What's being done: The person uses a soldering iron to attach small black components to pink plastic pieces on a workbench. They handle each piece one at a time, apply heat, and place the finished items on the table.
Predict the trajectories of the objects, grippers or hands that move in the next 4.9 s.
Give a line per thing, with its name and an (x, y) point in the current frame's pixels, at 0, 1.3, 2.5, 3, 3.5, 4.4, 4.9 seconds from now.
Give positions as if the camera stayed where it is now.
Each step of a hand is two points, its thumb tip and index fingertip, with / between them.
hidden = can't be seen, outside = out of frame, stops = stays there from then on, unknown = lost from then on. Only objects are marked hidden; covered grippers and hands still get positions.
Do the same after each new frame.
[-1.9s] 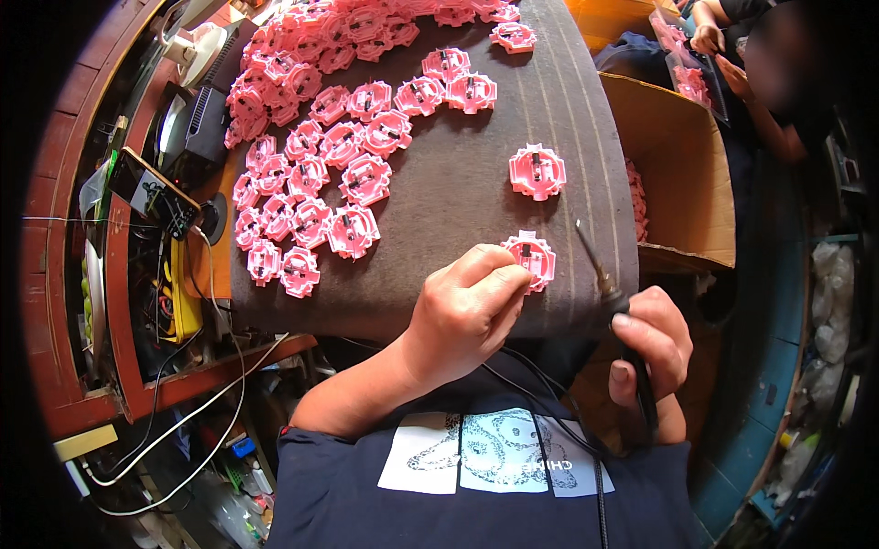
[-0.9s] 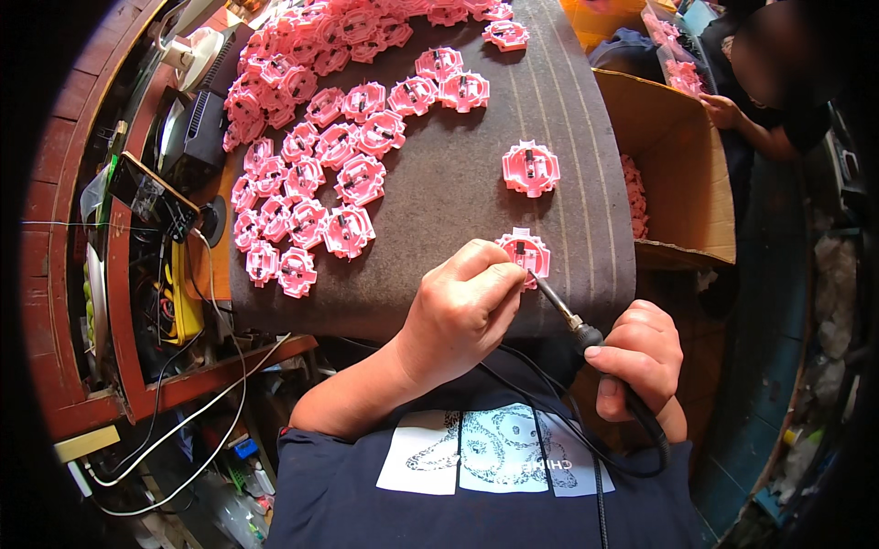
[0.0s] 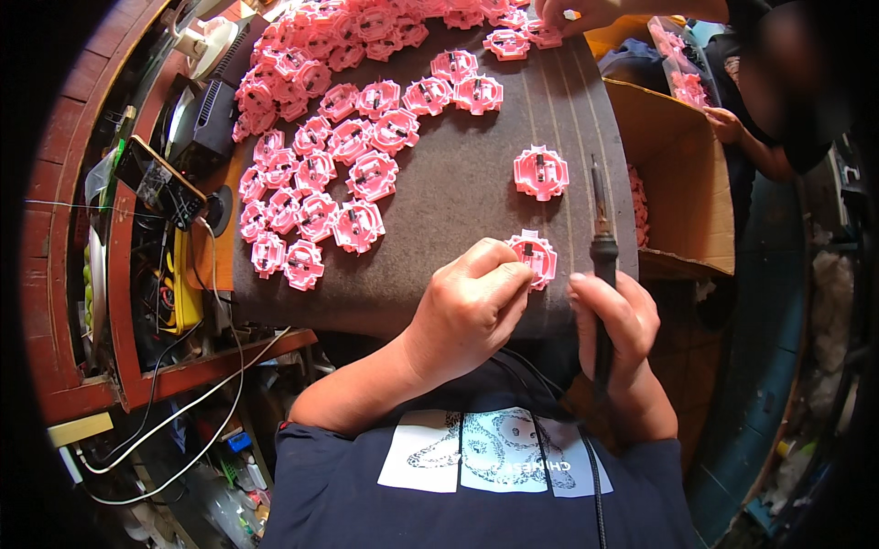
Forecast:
black soldering iron: (603, 251) (537, 145) (532, 200) (558, 201) (576, 198) (578, 232) (582, 300)
pink plastic piece: (530, 259) (522, 215) (594, 185) stops
pink plastic piece: (541, 173) (561, 165) (613, 149) stops
pink plastic piece: (453, 66) (470, 63) (503, 236) stops
pink plastic piece: (427, 96) hidden (439, 198) stops
pink plastic piece: (478, 93) (489, 92) (486, 168) stops
left hand: (524, 284)/(533, 272) (477, 90)/(464, 72) (484, 264)/(497, 236) (507, 281)/(521, 248) (511, 269)/(518, 253) (504, 266)/(510, 252) (505, 261)/(507, 249)
right hand: (560, 302)/(574, 274) (518, 235)/(514, 171) (505, 269)/(496, 228) (525, 270)/(528, 235) (533, 263)/(544, 232) (531, 293)/(540, 262) (569, 348)/(584, 310)

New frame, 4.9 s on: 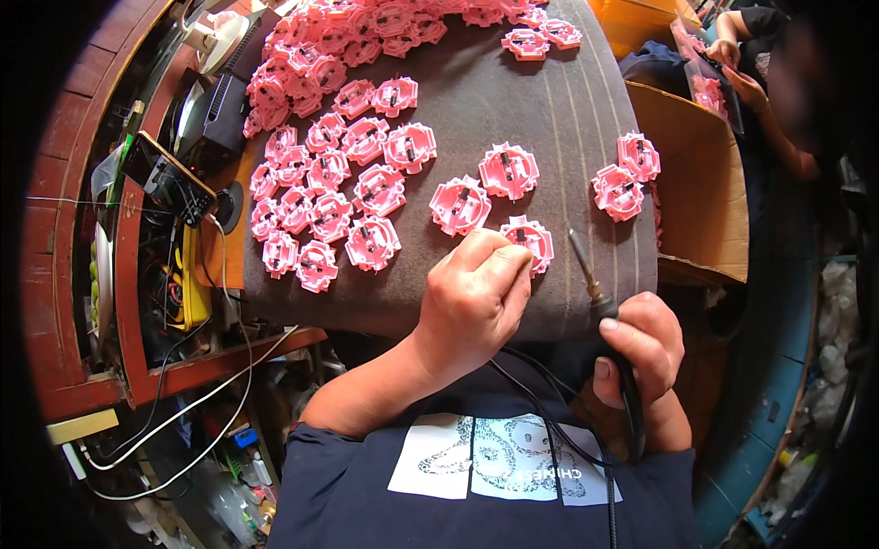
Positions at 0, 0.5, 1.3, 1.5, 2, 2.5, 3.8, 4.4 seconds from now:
black soldering iron: (603, 310) (582, 331) (600, 290) (599, 244) (556, 200) (556, 200) (611, 216) (550, 226)
pink plastic piece: (526, 246) (528, 244) (526, 246) (528, 245) (528, 243) (528, 243) (577, 218) (580, 220)
pink plastic piece: (460, 205) (460, 205) (460, 205) (460, 205) (460, 205) (460, 205) (490, 248) (500, 255)
left hand: (525, 267)/(529, 255) (526, 272)/(529, 262) (525, 270)/(531, 258) (527, 269)/(532, 258) (528, 268)/(536, 252) (528, 268)/(536, 252) (496, 281)/(493, 243) (506, 294)/(517, 264)
right hand: (587, 357)/(605, 321) (574, 368)/(578, 346) (579, 326)/(591, 305) (572, 295)/(576, 269) (539, 282)/(540, 231) (538, 280)/(538, 231) (553, 283)/(575, 245) (525, 280)/(526, 258)

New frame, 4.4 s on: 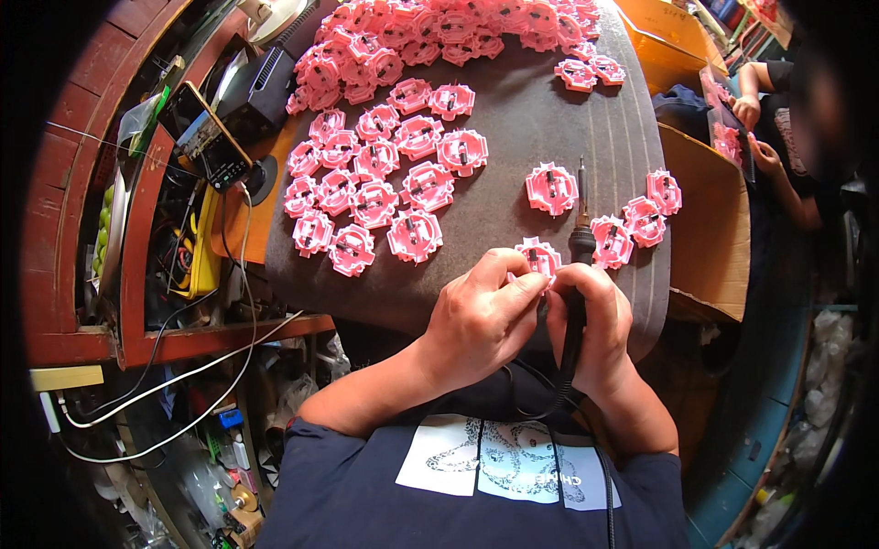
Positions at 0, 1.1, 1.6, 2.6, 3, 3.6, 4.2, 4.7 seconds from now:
black soldering iron: (582, 243) (578, 265) (588, 346) (593, 342) (601, 317) (614, 274) (569, 221) (631, 215)
pink plastic piece: (643, 221) (643, 221) (643, 221) (643, 221) (643, 221) (643, 221) (643, 221) (661, 221)
pink plastic piece: (608, 242) (608, 242) (608, 242) (608, 242) (608, 242) (608, 242) (608, 242) (641, 242)
pink plastic piece: (536, 264) (537, 263) (537, 263) (536, 263) (538, 264) (537, 264) (538, 262) (587, 248)
left hand: (531, 302)/(548, 274) (533, 288)/(543, 272) (532, 290)/(539, 276) (532, 289)/(539, 277) (532, 289)/(538, 276) (533, 289)/(540, 275) (533, 288)/(542, 271) (546, 230)/(555, 200)
right hand: (552, 291)/(561, 269) (541, 324)/(554, 295) (585, 384)/(586, 355) (588, 379)/(590, 353) (594, 354)/(595, 330) (587, 313)/(590, 291) (544, 297)/(546, 244) (590, 275)/(603, 226)

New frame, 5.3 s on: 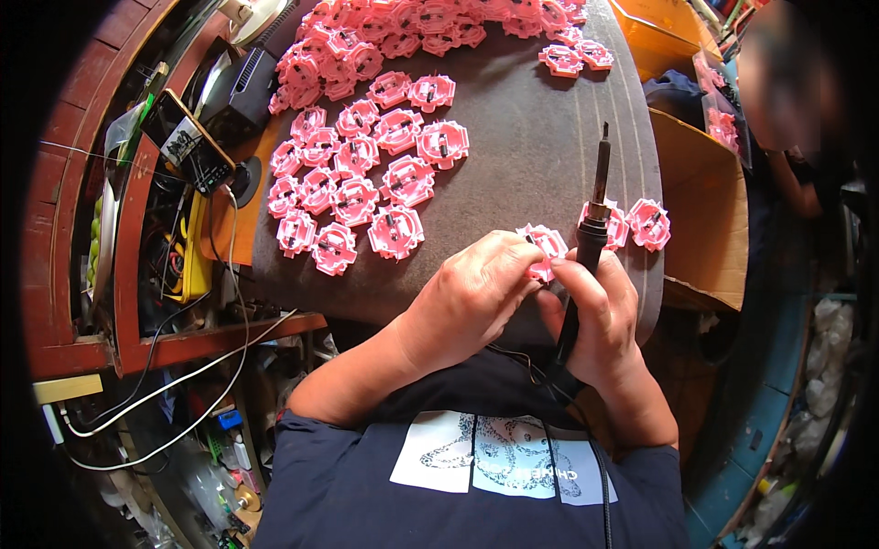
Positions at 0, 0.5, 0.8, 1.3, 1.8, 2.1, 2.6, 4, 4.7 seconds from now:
black soldering iron: (592, 233) (583, 238) (585, 234) (606, 224) (589, 253) (620, 273) (599, 336) (594, 349) (618, 322)
left hand: (532, 280)/(544, 252) (529, 294)/(551, 263) (533, 292)/(553, 263) (543, 282)/(554, 266) (542, 281)/(548, 268) (538, 280)/(543, 271) stops
right hand: (542, 288)/(556, 258) (549, 297)/(547, 262) (552, 297)/(551, 262) (562, 275)/(577, 249) (546, 303)/(557, 280) (581, 351)/(603, 286) (592, 373)/(596, 346) (585, 388)/(585, 363) (595, 350)/(608, 333)

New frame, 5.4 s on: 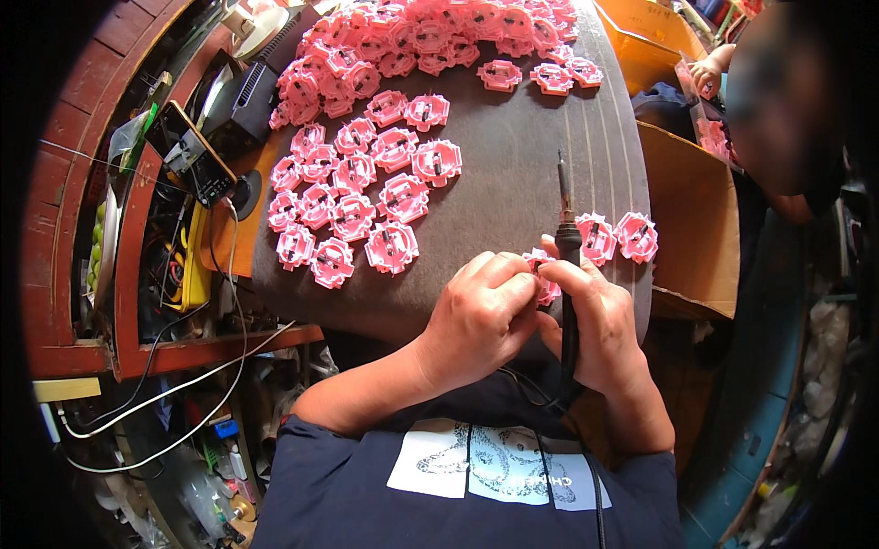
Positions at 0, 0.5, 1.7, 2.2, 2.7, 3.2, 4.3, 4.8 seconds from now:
black soldering iron: (567, 237) (575, 230) (520, 242) (511, 235) (498, 268) (525, 295) (512, 347) (513, 346)
pink plastic piece: (541, 276) (540, 273) (576, 242) stops
pink plastic piece: (391, 247) (391, 247) (454, 269) stops
left hand: (529, 303)/(536, 288) (499, 303)/(507, 278) (466, 300)/(475, 271) (467, 290)/(473, 276) (459, 291)/(469, 278) (459, 288)/(459, 281) stops
right hand: (542, 313)/(543, 262) (546, 298)/(548, 256) (489, 288)/(488, 268) (480, 286)/(483, 256) (469, 312)/(463, 296) (496, 379)/(523, 301) (503, 379)/(497, 363) (503, 378)/(498, 361)

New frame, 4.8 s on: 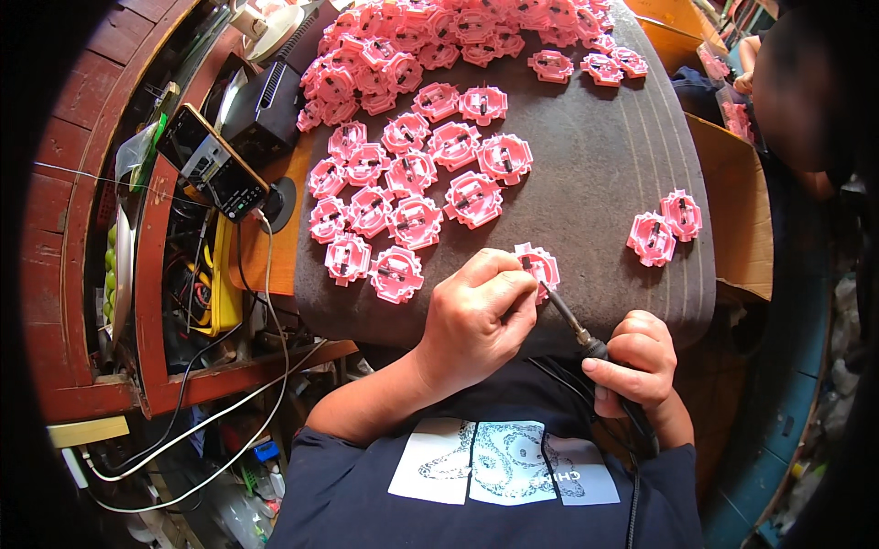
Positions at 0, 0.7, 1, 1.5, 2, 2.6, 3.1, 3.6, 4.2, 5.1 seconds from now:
black soldering iron: (595, 349) (610, 295) (594, 249) (565, 231) (559, 229) (611, 245) (591, 231) (568, 251) (584, 245) (593, 306)
pink plastic piece: (536, 272) (537, 270) (536, 272) (537, 270) (537, 268) (597, 233) stops
pink plastic piece: (474, 199) (474, 199) (474, 199) (474, 199) (474, 199) (511, 248) (524, 271) stops
left hand: (530, 292)/(534, 284) (531, 294)/(535, 285) (532, 293)/(535, 283) (535, 294)/(541, 278) (533, 290)/(538, 270) (515, 283)/(516, 270) (529, 311)/(535, 292) (521, 300)/(534, 277) (529, 293)/(541, 278) (524, 294)/(530, 281)
right hand: (584, 382)/(583, 366) (583, 336)/(598, 310) (557, 314)/(566, 277) (541, 306)/(545, 256) (541, 302)/(543, 252) (568, 299)/(583, 271) (562, 286)/(564, 256) (550, 308)/(541, 276) (557, 297)/(556, 276) (574, 382)/(598, 304)

